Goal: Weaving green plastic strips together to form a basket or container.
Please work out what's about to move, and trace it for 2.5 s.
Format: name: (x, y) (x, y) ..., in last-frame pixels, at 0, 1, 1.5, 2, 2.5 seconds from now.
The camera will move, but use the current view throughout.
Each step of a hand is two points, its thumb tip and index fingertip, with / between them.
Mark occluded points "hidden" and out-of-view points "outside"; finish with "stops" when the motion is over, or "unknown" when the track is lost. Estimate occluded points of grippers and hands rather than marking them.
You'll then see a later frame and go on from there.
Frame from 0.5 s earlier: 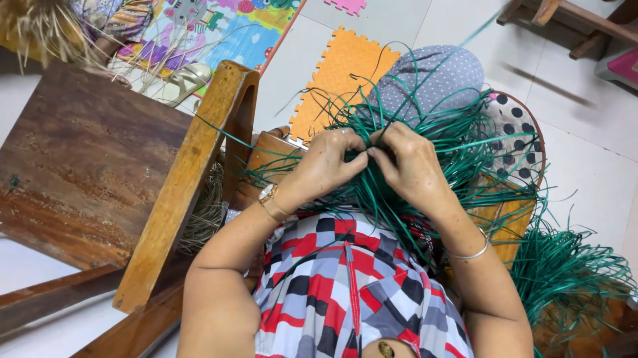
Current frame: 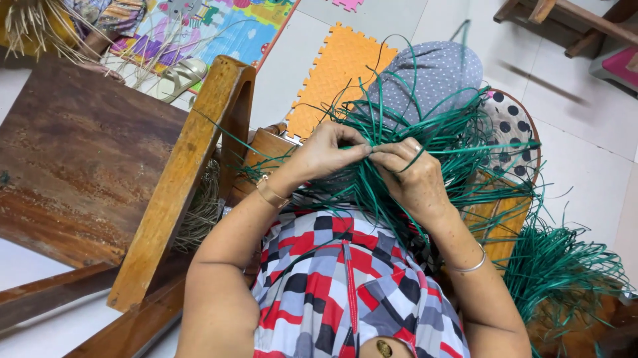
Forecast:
partly woven green plastic basket: (399, 154) (400, 156) (412, 133) (407, 146) (408, 149)
left hand: (363, 153)/(367, 153) (369, 157)/(364, 156) (379, 145)/(373, 152) (374, 146)/(365, 153) (378, 156)/(370, 157)
right hand: (376, 157)/(371, 158) (369, 187)/(365, 178) (403, 175)/(397, 149) (498, 252)/(502, 197) (387, 163)/(378, 144)

